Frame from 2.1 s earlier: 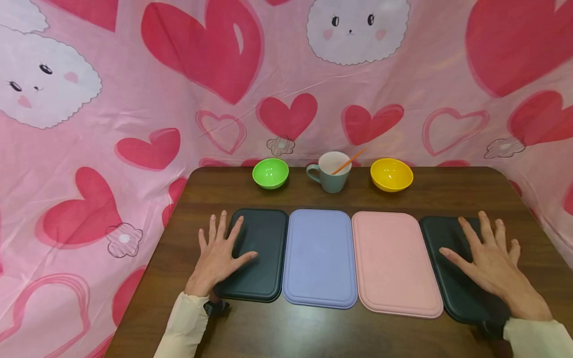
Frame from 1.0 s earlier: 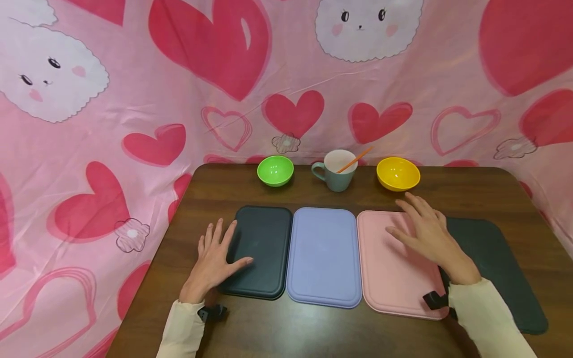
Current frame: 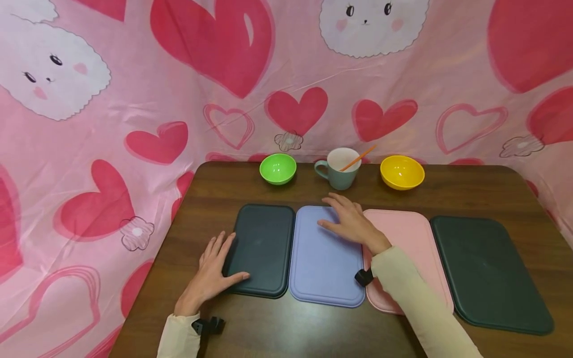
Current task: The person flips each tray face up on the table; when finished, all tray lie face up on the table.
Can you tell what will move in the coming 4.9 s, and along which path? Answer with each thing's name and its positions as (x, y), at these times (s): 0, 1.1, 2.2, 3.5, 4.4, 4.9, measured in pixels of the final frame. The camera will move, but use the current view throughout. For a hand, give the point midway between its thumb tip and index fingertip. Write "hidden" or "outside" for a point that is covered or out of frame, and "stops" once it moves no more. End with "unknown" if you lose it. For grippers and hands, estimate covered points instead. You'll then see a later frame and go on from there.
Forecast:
left hand: (240, 256) (236, 275) stops
right hand: (321, 212) (289, 213) (283, 222) (281, 221) (271, 222) (266, 223)

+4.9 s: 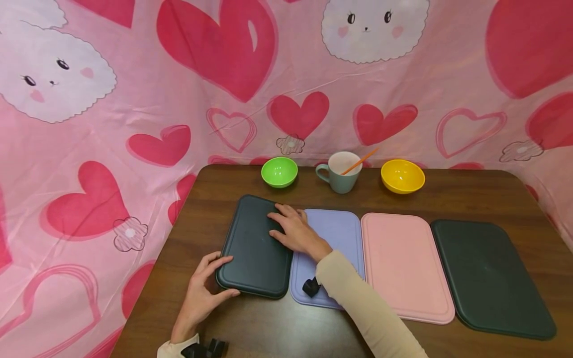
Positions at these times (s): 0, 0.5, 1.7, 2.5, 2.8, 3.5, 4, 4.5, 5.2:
left hand: (234, 277) (235, 277) (240, 278) (242, 282) (245, 283) (253, 289) (261, 294) (270, 295) (282, 302)
right hand: (268, 225) (262, 227) (253, 228) (251, 230) (250, 230) (252, 234) (258, 237) (264, 239) (277, 244)

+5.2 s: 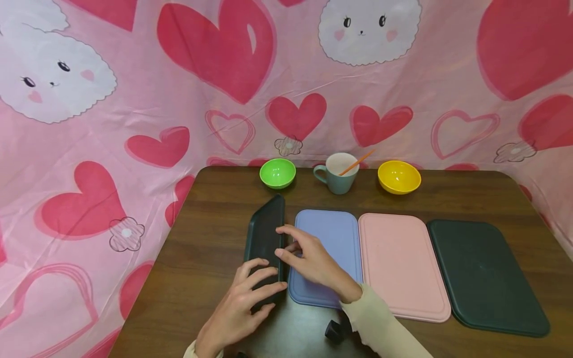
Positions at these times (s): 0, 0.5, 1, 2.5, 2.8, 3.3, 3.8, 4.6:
dark green tray: (265, 249) (269, 250) (269, 250) (270, 253) (267, 251) (254, 246) (238, 242) (233, 248)
left hand: (280, 301) (288, 303) (290, 303) (242, 268) (237, 265) (219, 258) (200, 254) (197, 255)
right hand: (275, 244) (283, 247) (287, 247) (293, 247) (291, 247) (281, 246) (265, 245) (258, 249)

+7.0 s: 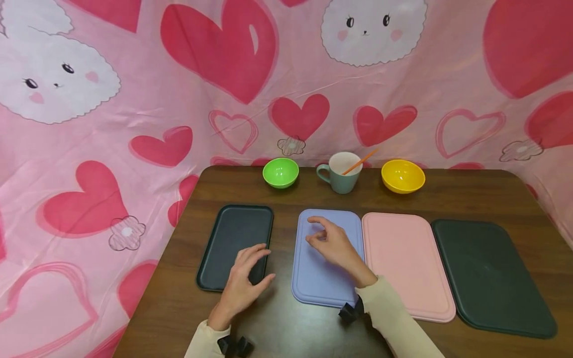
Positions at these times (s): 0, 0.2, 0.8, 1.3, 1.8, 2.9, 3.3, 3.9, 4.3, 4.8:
left hand: (271, 267) (280, 272) (299, 283) (304, 288) (305, 290) (307, 288) stops
right hand: (307, 231) (315, 228) (336, 218) (347, 214) (349, 217) (347, 223) (347, 223) (344, 223) (342, 222) (338, 223)

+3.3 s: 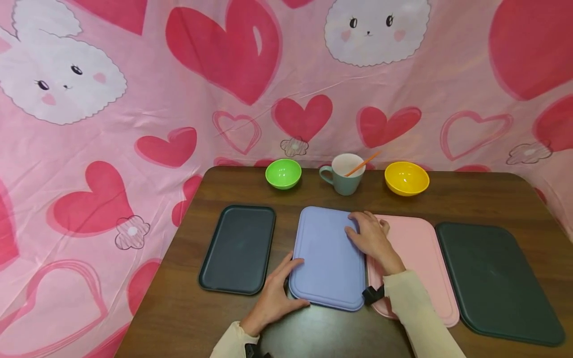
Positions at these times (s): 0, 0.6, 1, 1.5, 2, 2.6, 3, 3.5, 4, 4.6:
left hand: (307, 285) (307, 286) (308, 286) (310, 287) (311, 288) (316, 291) (319, 291) (324, 294) (327, 296) (335, 295)
right hand: (349, 224) (346, 225) (345, 224) (340, 224) (338, 225) stops

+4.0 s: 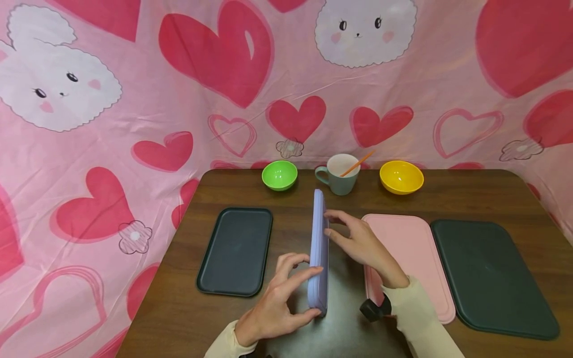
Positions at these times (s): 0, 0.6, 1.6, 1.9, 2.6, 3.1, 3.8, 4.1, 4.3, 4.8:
left hand: (322, 294) (330, 293) (342, 298) (348, 301) (356, 303) (336, 299) (297, 275) (298, 274) (299, 272) (288, 267)
right hand: (326, 224) (328, 223) (340, 235) (340, 239) (347, 244) (349, 245) (355, 245) (358, 246) (359, 246) (353, 251)

